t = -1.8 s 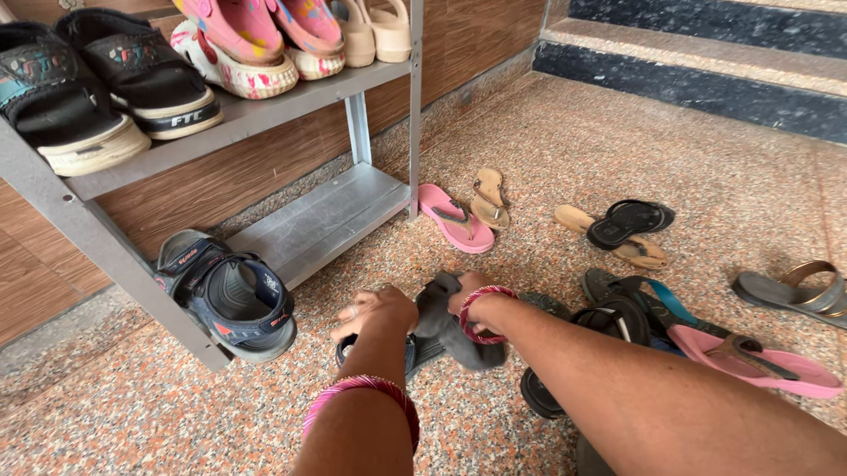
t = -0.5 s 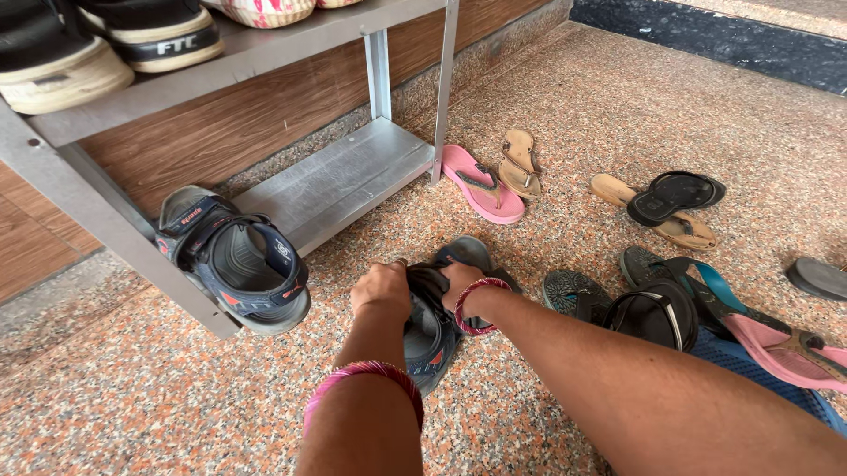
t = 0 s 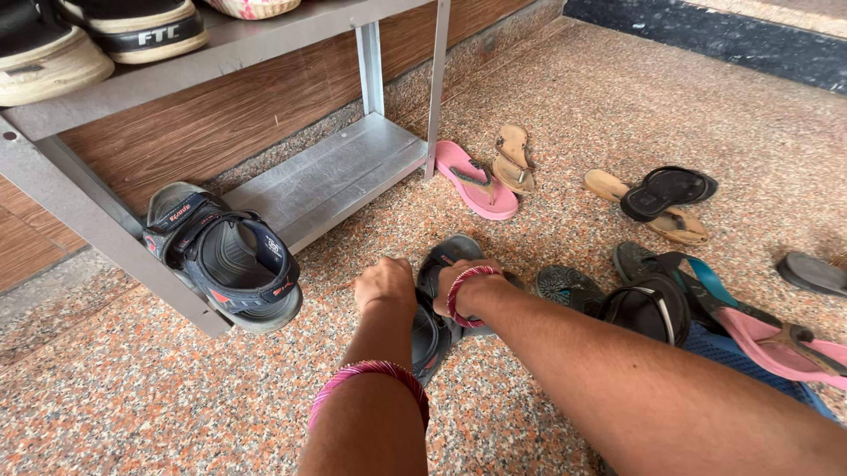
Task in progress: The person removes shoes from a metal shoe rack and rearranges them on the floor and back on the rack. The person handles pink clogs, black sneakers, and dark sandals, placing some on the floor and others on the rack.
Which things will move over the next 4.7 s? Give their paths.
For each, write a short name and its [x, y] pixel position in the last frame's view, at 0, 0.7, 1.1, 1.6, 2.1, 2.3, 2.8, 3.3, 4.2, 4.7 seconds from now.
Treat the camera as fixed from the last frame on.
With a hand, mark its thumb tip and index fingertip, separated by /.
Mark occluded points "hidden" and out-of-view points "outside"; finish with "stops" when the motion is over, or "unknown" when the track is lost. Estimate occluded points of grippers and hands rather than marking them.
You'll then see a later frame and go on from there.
navy strap sandal: [434, 307] [438, 292] [468, 187] [452, 243] [356, 198] [325, 202] [312, 220] [314, 219] [317, 228] [281, 217]
dark gray cloth: [466, 324] [491, 343] stops
left hand: [396, 305]/[393, 278] [415, 276]/[404, 254] [420, 256]/[432, 213] [406, 296]/[410, 281] [365, 267]/[355, 240] [337, 236]/[331, 210] [280, 217]/[280, 196] [287, 211]/[284, 191] [274, 208]/[255, 168] [336, 179]/[318, 142]
right hand: [456, 304]/[459, 295] [456, 323]/[457, 287] [460, 264]/[450, 234] [450, 301]/[444, 285] [410, 250]/[387, 224] [377, 223]/[355, 196] [327, 202]/[306, 175] [326, 191]/[301, 161] [302, 196]/[301, 148] [357, 190]/[367, 139]

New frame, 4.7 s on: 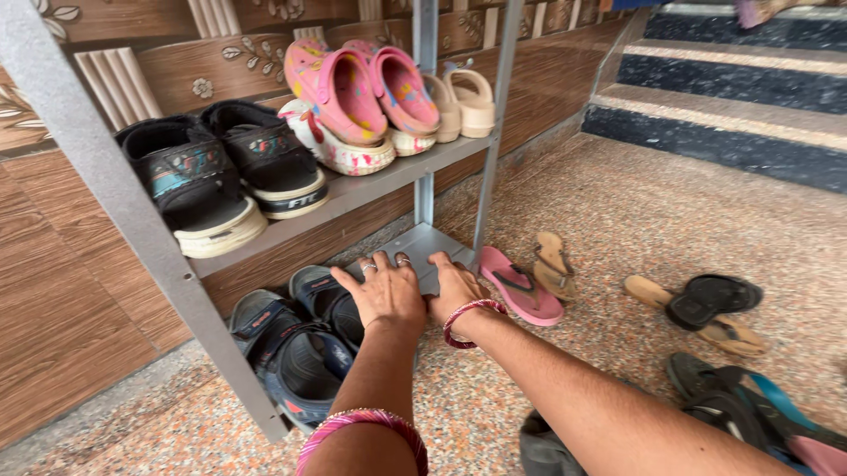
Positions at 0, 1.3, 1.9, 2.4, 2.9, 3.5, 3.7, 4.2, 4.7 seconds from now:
dark gray cloth: [545, 448] [545, 448] [545, 448] [570, 440] [599, 403] [702, 386] [707, 413] [737, 432] [680, 376]
black GLB flip-flop: [721, 423] [721, 423] [721, 423] [721, 423] [721, 423] [721, 423] [721, 423] [732, 472] [696, 440]
left hand: [409, 293]/[393, 260] [637, 404]/[598, 355] [609, 427]/[581, 383] [556, 423]/[546, 401] [586, 332]/[580, 323] [679, 359]/[670, 360] [692, 388]/[675, 384] [703, 417]/[681, 394] [625, 362]/[619, 368]
right hand: [425, 302]/[434, 257] [634, 404]/[632, 391] [623, 443]/[617, 410] [573, 398]/[564, 392] [603, 326]/[591, 342] [710, 340]/[710, 306] [728, 377]/[733, 340] outside/[741, 384] [717, 426]/[698, 367]

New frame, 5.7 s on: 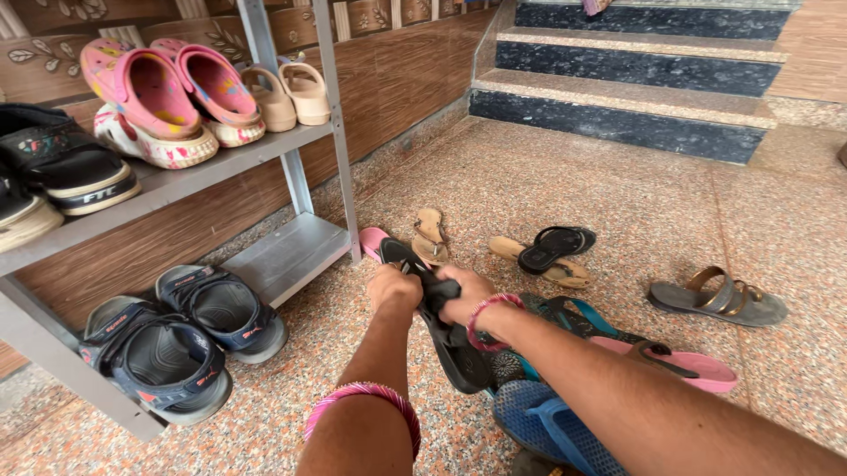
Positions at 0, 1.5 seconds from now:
black GLB flip-flop: [441, 321] [433, 370]
left hand: [412, 282]/[398, 278] [413, 330]/[415, 312]

